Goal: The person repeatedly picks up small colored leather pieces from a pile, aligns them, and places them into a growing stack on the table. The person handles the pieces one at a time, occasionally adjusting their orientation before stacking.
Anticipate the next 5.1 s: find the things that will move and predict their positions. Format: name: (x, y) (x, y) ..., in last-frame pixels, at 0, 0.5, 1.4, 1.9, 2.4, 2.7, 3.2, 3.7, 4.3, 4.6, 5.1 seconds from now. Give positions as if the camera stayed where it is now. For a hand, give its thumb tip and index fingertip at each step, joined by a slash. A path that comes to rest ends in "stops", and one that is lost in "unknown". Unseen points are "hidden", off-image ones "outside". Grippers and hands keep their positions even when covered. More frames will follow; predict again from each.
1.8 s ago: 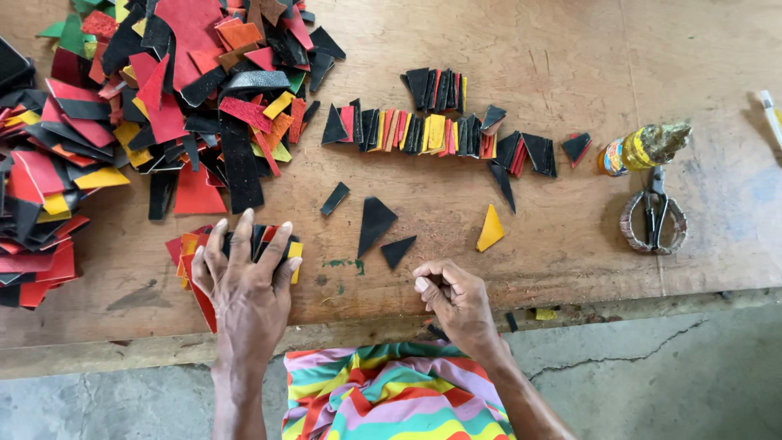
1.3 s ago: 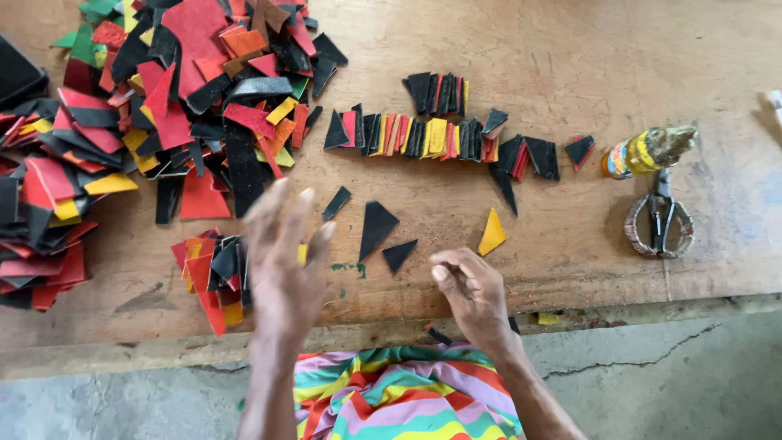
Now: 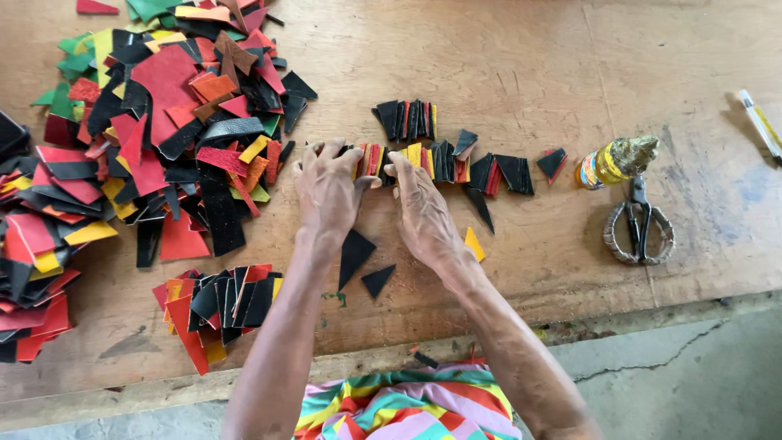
bunch of black, yellow and red leather pieces: (354, 161) (355, 158) (339, 133) (270, 133) (400, 215) (423, 225) (422, 223) (417, 218) stops
small yellow leather piece: hidden hidden hidden hidden hidden hidden hidden hidden (437, 229) (468, 247) (494, 250)
left hand: (374, 181)/(360, 151) (365, 178)/(358, 154) (351, 161)/(346, 139) (287, 143)/(281, 127) (394, 222)/(411, 191) (412, 221)/(442, 203) (410, 215)/(430, 194) (413, 241)/(431, 216) (407, 244)/(423, 214) (420, 240)/(422, 219) (419, 252)/(426, 206)
right hand: (413, 204)/(391, 153) (419, 205)/(387, 170) (405, 208)/(385, 171) (414, 212)/(389, 174) (442, 218)/(440, 189) (477, 252)/(475, 224) (496, 217)/(503, 200) (448, 226)/(439, 202) (451, 225)/(447, 213) (475, 249)/(479, 241) (504, 255)/(508, 242)

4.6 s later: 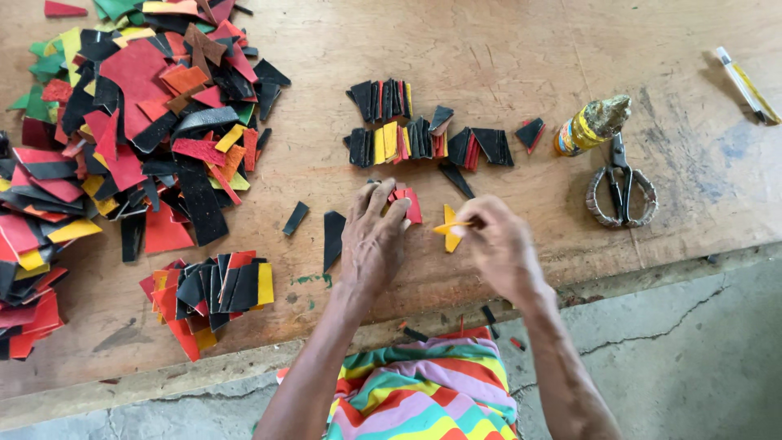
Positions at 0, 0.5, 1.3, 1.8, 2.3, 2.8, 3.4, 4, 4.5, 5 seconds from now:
small yellow leather piece: (450, 227) (480, 231) (477, 233) (472, 231) (476, 233) (475, 232) (476, 232) (477, 232) (484, 226) (487, 226)
long thin black leather triangle: (456, 180) (456, 180) (456, 180) (456, 180) (456, 180) (456, 180) (456, 180) (456, 180) (456, 180) (473, 190)
left hand: (404, 224)/(404, 203) (402, 236)/(405, 189) (397, 300)/(395, 291) (398, 299)/(396, 290) (398, 297)/(397, 289) (398, 298)/(397, 288) (398, 302)/(398, 293) (400, 305)/(402, 295) (443, 231)/(453, 212) (456, 190)/(462, 180)
right hand: (457, 228)/(459, 220) (490, 234)/(493, 221) (482, 237)/(482, 223) (477, 237)/(477, 216) (477, 242)/(478, 219) (477, 240)/(479, 218) (478, 241)/(480, 219) (479, 241)/(482, 219) (485, 233)/(491, 216) (487, 233)/(491, 217)

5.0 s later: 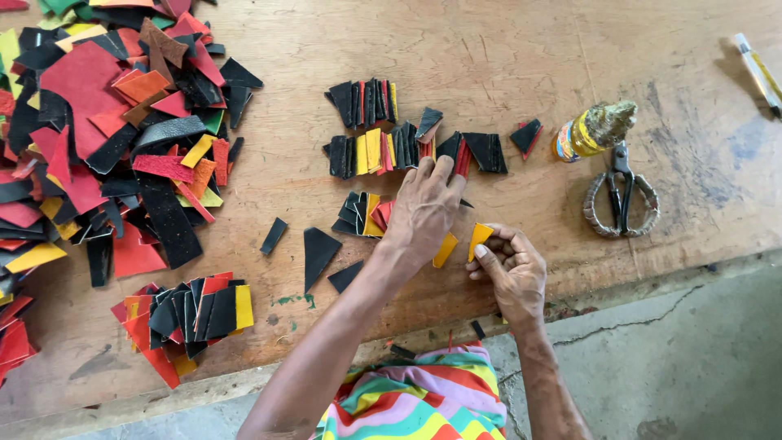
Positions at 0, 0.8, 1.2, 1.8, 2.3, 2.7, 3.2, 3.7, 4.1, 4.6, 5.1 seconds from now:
small yellow leather piece: (479, 238) (479, 238) (480, 238) (480, 240) (451, 262) (404, 287) (415, 281) (425, 291) (398, 289) stops
small black leather strip: hidden hidden hidden (320, 162) (363, 267) (382, 289) (373, 295) (381, 292) (377, 293) (378, 289) (377, 285)
long thin black leather triangle: (464, 202) (441, 200) stops
left hand: (446, 200)/(452, 189) (327, 162)/(335, 135) (340, 164)/(344, 153) (322, 178)/(310, 178) (361, 278)/(347, 243) (381, 295)/(385, 269) (379, 301)/(371, 285) (377, 300)/(374, 283) (378, 294)/(367, 281) (379, 291)/(370, 277) (378, 288)/(367, 275)
right hand: (480, 246)/(484, 228) (481, 247)/(484, 228) (482, 248)/(485, 229) (481, 249)/(486, 233) (457, 278)/(459, 254) (414, 290)/(411, 267) (424, 285)/(419, 268) (424, 301)/(428, 280) (407, 302)/(404, 273) (400, 305)/(402, 269) (402, 313)/(403, 270)

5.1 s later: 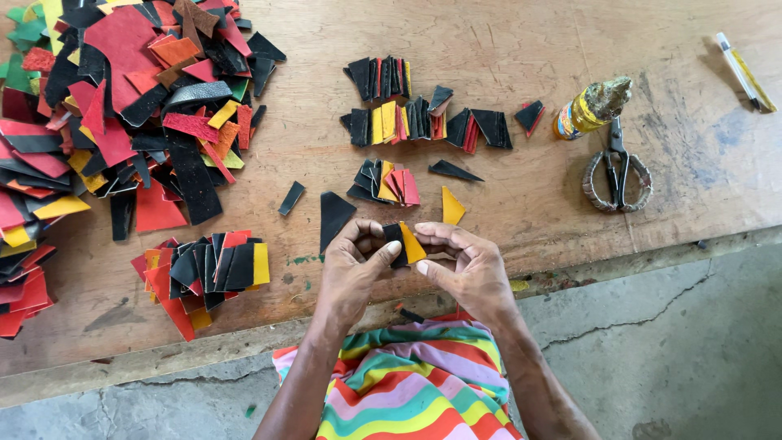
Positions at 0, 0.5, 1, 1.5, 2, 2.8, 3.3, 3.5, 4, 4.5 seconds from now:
left hand: (396, 245)/(386, 234) (395, 249)/(386, 232) (400, 256)/(392, 229) (403, 257)/(385, 223) (398, 255)/(382, 222) (407, 258)/(386, 214) (410, 253)/(395, 215) (405, 249)/(398, 217) (404, 251)/(395, 223) (394, 244)/(387, 222)
right hand: (419, 268)/(420, 228) (419, 261)/(422, 225) (417, 257)/(423, 227) (417, 254)/(421, 229) (419, 254)/(420, 229) (420, 248)/(428, 217) (426, 246)/(423, 222) (426, 242)/(423, 225) (418, 243)/(415, 229) (414, 243)/(412, 227)

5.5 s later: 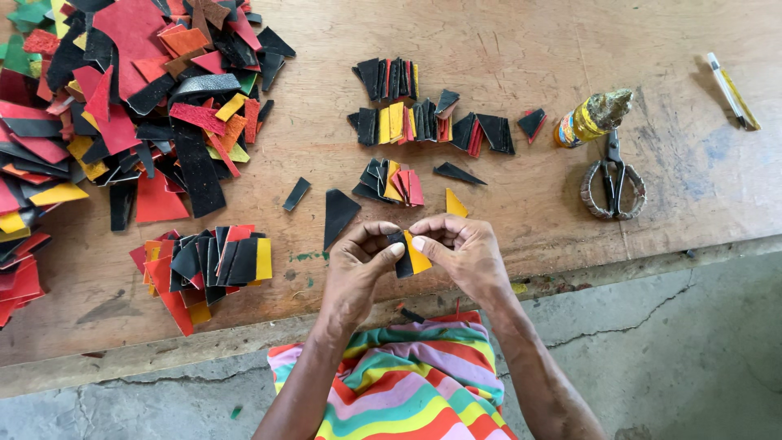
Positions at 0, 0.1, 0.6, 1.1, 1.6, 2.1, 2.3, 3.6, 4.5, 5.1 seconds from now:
small yellow leather piece: (417, 254) (418, 254) (417, 253) (417, 254) (414, 263) (415, 255) (416, 258) (404, 240) (404, 278) (261, 262)
small black leather strip: (401, 255) (401, 255) (400, 254) (402, 255) (399, 263) (399, 258) (401, 259) (391, 230) (385, 268) (310, 263)
left hand: (399, 248)/(394, 230) (397, 247)/(393, 230) (400, 246)/(393, 227) (399, 244)/(400, 230) (398, 246)/(400, 236) (393, 240)/(397, 228) (395, 242)/(399, 232) (391, 239)/(390, 226) (390, 263)/(393, 265) (260, 256)/(258, 237)
right hand: (418, 243)/(416, 231) (417, 242)/(416, 229) (415, 241)/(414, 228) (415, 241)/(415, 230) (406, 244)/(407, 238) (409, 233)/(407, 230) (407, 235)/(406, 232) (411, 248)/(408, 222) (397, 295)/(402, 256) (396, 279)/(399, 259)

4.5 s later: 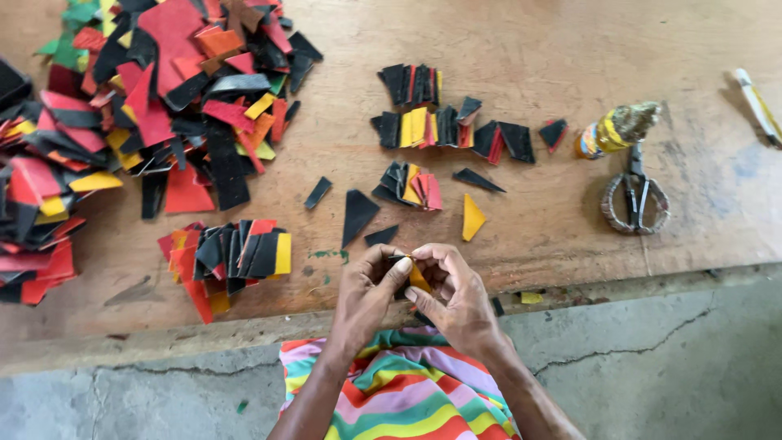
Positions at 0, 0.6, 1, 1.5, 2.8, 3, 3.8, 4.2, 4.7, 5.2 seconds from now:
small yellow leather piece: (418, 277) (282, 256) (285, 249) stops
small black leather strip: (400, 266) (326, 258) (269, 252) stops
small red leather piece: hidden hidden hidden hidden (453, 268) (451, 266) (433, 245) stops
small black leather triangle: (381, 236) (381, 236) (381, 236) hidden (380, 244) (387, 245) (396, 241) stops
left hand: (405, 263)/(407, 265) (281, 249)/(280, 231) (382, 240)/(376, 201) (409, 231)/(415, 174) (378, 254)/(372, 236) (385, 255)/(384, 242) (392, 254)/(397, 237) (391, 240)/(386, 224) (388, 137)/(395, 109) (387, 132)/(387, 129)
right hand: (410, 294)/(416, 256) (410, 279)/(413, 259) (437, 202)/(435, 172) (440, 218)/(437, 204) (459, 279)/(463, 251) (458, 277)/(461, 250) (436, 262)/(444, 239) stops

